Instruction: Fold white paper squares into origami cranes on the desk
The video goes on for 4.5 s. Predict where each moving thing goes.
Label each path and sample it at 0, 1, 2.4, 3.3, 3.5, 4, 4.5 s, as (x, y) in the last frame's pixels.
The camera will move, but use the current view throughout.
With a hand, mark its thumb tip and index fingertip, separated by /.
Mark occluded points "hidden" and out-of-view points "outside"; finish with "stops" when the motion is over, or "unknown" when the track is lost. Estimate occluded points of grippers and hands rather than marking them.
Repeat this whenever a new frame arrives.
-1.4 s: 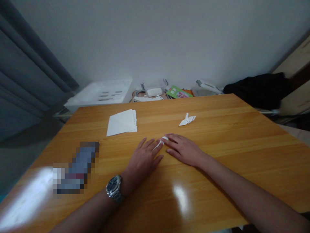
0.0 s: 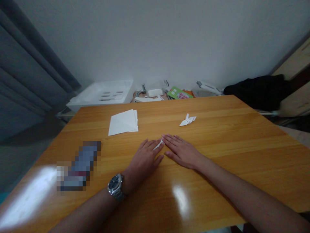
partly folded white origami paper: (160, 144) (160, 143) (166, 148) (164, 147) (164, 148) (165, 148) (166, 147)
left hand: (162, 156)/(165, 145) (163, 156)/(164, 146) (163, 148)/(165, 147) (161, 148)/(163, 145) (160, 148)/(164, 145) (161, 148)/(164, 145) (164, 151)/(166, 146)
right hand: (166, 154)/(162, 140) (167, 153)/(162, 140) (172, 142)/(169, 143) (169, 148)/(164, 146) stops

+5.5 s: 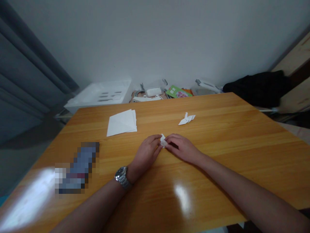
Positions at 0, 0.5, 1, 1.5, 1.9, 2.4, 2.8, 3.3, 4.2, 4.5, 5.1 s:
left hand: (162, 146)/(162, 145) (162, 147)/(162, 146) (161, 145)/(161, 144) (160, 145)/(162, 141) (161, 150)/(165, 142) (164, 152)/(165, 144) (164, 153)/(166, 144) (164, 153)/(166, 144) (164, 150)/(166, 144) stops
right hand: (166, 146)/(165, 146) (166, 145)/(166, 141) (167, 144)/(165, 143) (168, 147)/(164, 142) (170, 146)/(165, 140) (169, 147)/(164, 140) (167, 147)/(162, 138) (167, 150)/(162, 137) (169, 142)/(166, 131) (169, 144)/(164, 138) (169, 147)/(165, 147)

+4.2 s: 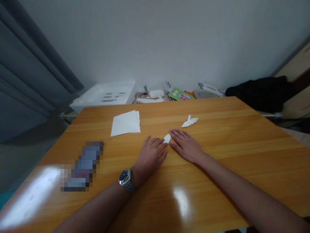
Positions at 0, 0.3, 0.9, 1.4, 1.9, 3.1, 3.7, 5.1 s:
partly folded white origami paper: (167, 138) (168, 141) (167, 146) (167, 146) (167, 146) (168, 147) stops
right hand: (171, 143)/(169, 133) (172, 146)/(167, 139) (172, 148)/(168, 148) (171, 149)/(169, 148) (171, 150)/(168, 148) (171, 147)/(169, 145) (170, 147)/(171, 148) (173, 147)/(173, 148)

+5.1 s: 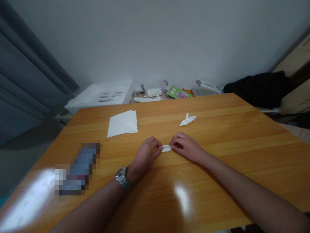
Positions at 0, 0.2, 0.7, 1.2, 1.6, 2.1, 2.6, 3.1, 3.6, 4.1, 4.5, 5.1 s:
left hand: (162, 148)/(162, 149) (162, 148)/(162, 148) (162, 147)/(162, 146) (161, 147)/(161, 148) (161, 145)/(161, 147) (160, 144)/(161, 145) (163, 148)/(164, 146) (162, 147)/(163, 147) (163, 148)/(164, 149) (168, 156)/(171, 149) (171, 162)/(173, 148) (172, 165)/(172, 150)
right hand: (172, 147)/(171, 148) (172, 146)/(172, 148) (172, 146)/(173, 148) (172, 146)/(173, 147) (172, 146)/(170, 145) (169, 150)/(168, 146) (170, 146)/(170, 146) (171, 145)/(170, 147) (170, 145)/(169, 147) (172, 144)/(169, 145) stops

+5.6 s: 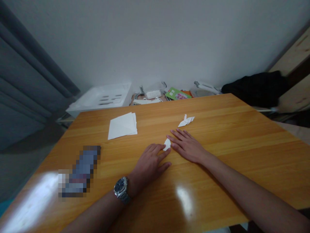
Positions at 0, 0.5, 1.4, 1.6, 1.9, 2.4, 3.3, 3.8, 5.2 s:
partly folded white origami paper: (167, 144) (165, 143) (163, 143) (162, 142) (161, 141) (162, 143) stops
left hand: (169, 164)/(171, 151) (169, 162)/(172, 148) (161, 148)/(161, 142) (160, 147)/(160, 141) (162, 145)/(162, 141) (160, 147)/(159, 145) (161, 146)/(160, 146) (162, 148)/(162, 147) (163, 148)/(163, 146)
right hand: (172, 145)/(167, 136) (173, 144)/(167, 142) (165, 148)/(165, 142) (164, 147)/(164, 140) (162, 147)/(162, 140) (165, 147)/(164, 140) (166, 145)/(167, 144) stops

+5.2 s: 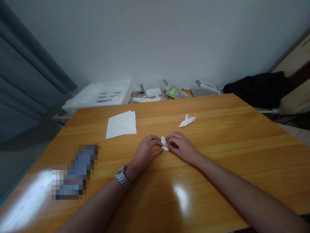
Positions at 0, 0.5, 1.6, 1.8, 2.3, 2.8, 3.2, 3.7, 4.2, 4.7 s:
partly folded white origami paper: (164, 144) (164, 143) (165, 142) (165, 142) (165, 142) (165, 142) (166, 143) (165, 143) (164, 138) (164, 137)
left hand: (163, 149)/(163, 146) (163, 149)/(164, 147) (162, 150)/(166, 145) (163, 151)/(168, 145) (165, 153)/(168, 147) (166, 154)/(168, 147) (167, 155)/(169, 150) (166, 155)/(168, 149) (166, 154)/(167, 144) (165, 154)/(166, 143)
right hand: (167, 145)/(167, 146) (168, 149)/(166, 148) (169, 147)/(166, 146) (168, 146)/(166, 144) (171, 147)/(164, 143) (171, 148)/(164, 144) (174, 149)/(165, 145) (173, 151)/(165, 146) stops

